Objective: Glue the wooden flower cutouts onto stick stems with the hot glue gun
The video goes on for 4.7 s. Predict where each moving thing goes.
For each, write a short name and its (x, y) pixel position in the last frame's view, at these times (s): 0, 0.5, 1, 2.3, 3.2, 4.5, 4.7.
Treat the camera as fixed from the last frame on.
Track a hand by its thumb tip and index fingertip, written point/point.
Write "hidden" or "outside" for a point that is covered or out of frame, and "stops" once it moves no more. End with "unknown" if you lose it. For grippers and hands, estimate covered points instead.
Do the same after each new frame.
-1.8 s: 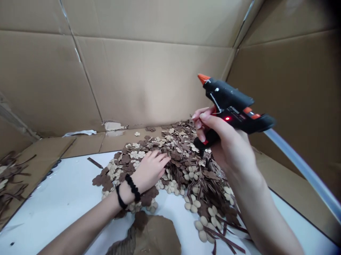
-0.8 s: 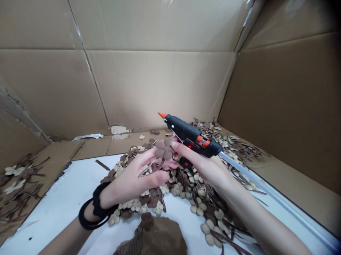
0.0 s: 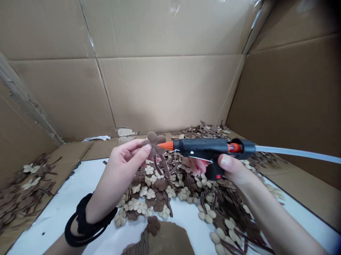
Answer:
black and orange hot glue gun: (207, 150) (203, 151) (203, 144) (203, 132) (197, 136) (190, 142) (189, 142)
brown flower cutout with stem: (154, 145) (154, 146) (155, 141) (174, 142) (167, 141) (165, 150) (165, 150)
brown flower cutout: hidden hidden hidden hidden (145, 139) (163, 149) (163, 149)
left hand: (152, 144)/(156, 142) (152, 143)/(158, 148) (148, 141)/(152, 142) (147, 163)/(146, 169) (143, 140)/(137, 148) (165, 154)/(154, 159) (166, 154)/(160, 144)
right hand: (217, 157)/(201, 172) (211, 159)/(203, 175) (202, 149)/(192, 156) (187, 141)/(182, 140) (179, 143)/(177, 143) (173, 151)/(170, 149) (173, 151)/(169, 148)

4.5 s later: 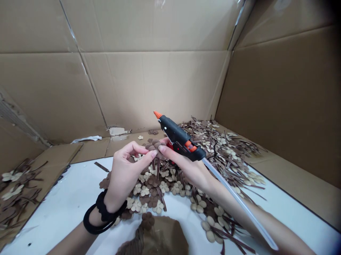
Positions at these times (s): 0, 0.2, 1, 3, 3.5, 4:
black and orange hot glue gun: (178, 137) (178, 137) (175, 138) (203, 119) (232, 108) (206, 116)
left hand: (155, 151)/(145, 156) (156, 150)/(150, 141) (152, 150)/(146, 158) (56, 149)/(51, 159) (176, 171)/(183, 163) (150, 140)/(161, 133)
right hand: (162, 147)/(160, 145) (162, 147)/(159, 145) (162, 146)/(158, 146) (181, 127)/(181, 129) (203, 115)/(201, 119) (195, 124)/(186, 135)

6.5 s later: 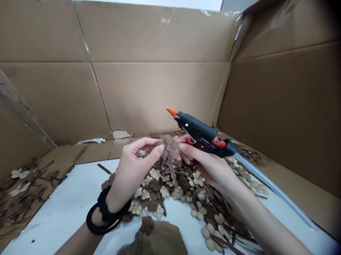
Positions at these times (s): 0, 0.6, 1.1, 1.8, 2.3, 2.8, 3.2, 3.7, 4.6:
black and orange hot glue gun: (200, 135) (207, 127) (209, 126) (200, 133) (199, 135) (198, 136) (196, 138) (189, 140) (186, 143)
brown flower cutout with stem: (169, 147) (174, 137) (177, 133) (171, 140) (170, 140) (165, 140) (168, 142) (164, 147) (164, 150)
brown flower cutout: hidden hidden (167, 169) (167, 142) (168, 141) (164, 141) (167, 143) (163, 147) (163, 150)
left hand: (164, 145)/(163, 146) (157, 175)/(156, 175) (162, 168)/(163, 173) (166, 147)/(157, 152) (165, 146)/(160, 148) (163, 145)/(158, 149) (162, 143)/(158, 145) (165, 146)/(162, 152) (165, 148)/(161, 158)
right hand: (178, 144)/(177, 145) (186, 134)/(187, 137) (188, 131)/(187, 133) (181, 138)/(179, 138) unknown

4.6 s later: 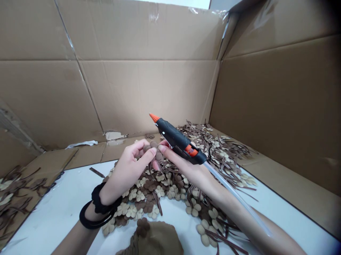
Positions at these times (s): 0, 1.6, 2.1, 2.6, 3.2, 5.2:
black and orange hot glue gun: (177, 142) hidden (228, 119) (222, 125) (190, 144) (187, 137)
brown flower cutout with stem: hidden hidden hidden hidden (140, 152) (157, 159)

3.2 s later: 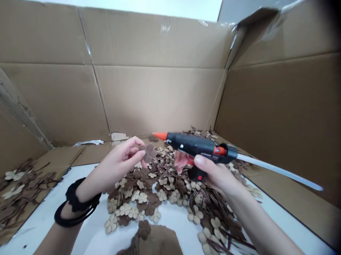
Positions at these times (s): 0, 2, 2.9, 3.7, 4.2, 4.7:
black and orange hot glue gun: (197, 149) (195, 142) (205, 137) (203, 137) (196, 143) (197, 144)
brown flower cutout with stem: (148, 153) (164, 161) (173, 149) (172, 146) (167, 148) (167, 149)
brown flower cutout: hidden hidden hidden (156, 153) (165, 151) (165, 151)
left hand: (147, 151)/(149, 152) (160, 157)/(157, 174) (149, 180)/(145, 180) (153, 151)/(157, 156) (163, 157)/(156, 159) (165, 155)/(156, 160)
right hand: (194, 155)/(179, 164) (173, 153)/(170, 150) (185, 142)/(182, 146) (185, 140)/(182, 144) (176, 144)/(175, 149) (177, 145)/(175, 151)

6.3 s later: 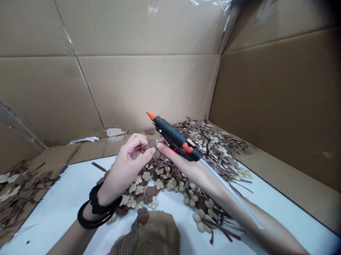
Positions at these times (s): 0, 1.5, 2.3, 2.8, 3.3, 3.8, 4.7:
black and orange hot glue gun: (173, 137) (183, 133) (238, 106) (228, 110) (190, 144) (185, 148) (197, 131)
brown flower cutout with stem: hidden hidden hidden (176, 156) (131, 132) (135, 139) (134, 136)
left hand: (155, 147)/(147, 153) (33, 166)/(29, 170) (190, 179)/(186, 172) (174, 158)/(178, 157) (125, 132)/(127, 122) (130, 135)/(136, 132) (124, 136)/(130, 130)
right hand: (156, 147)/(157, 145) (166, 134)/(165, 137) (209, 106)/(202, 114) (200, 114)/(194, 118) (195, 150)/(175, 168) (195, 149)/(182, 173) (190, 129)/(181, 146)

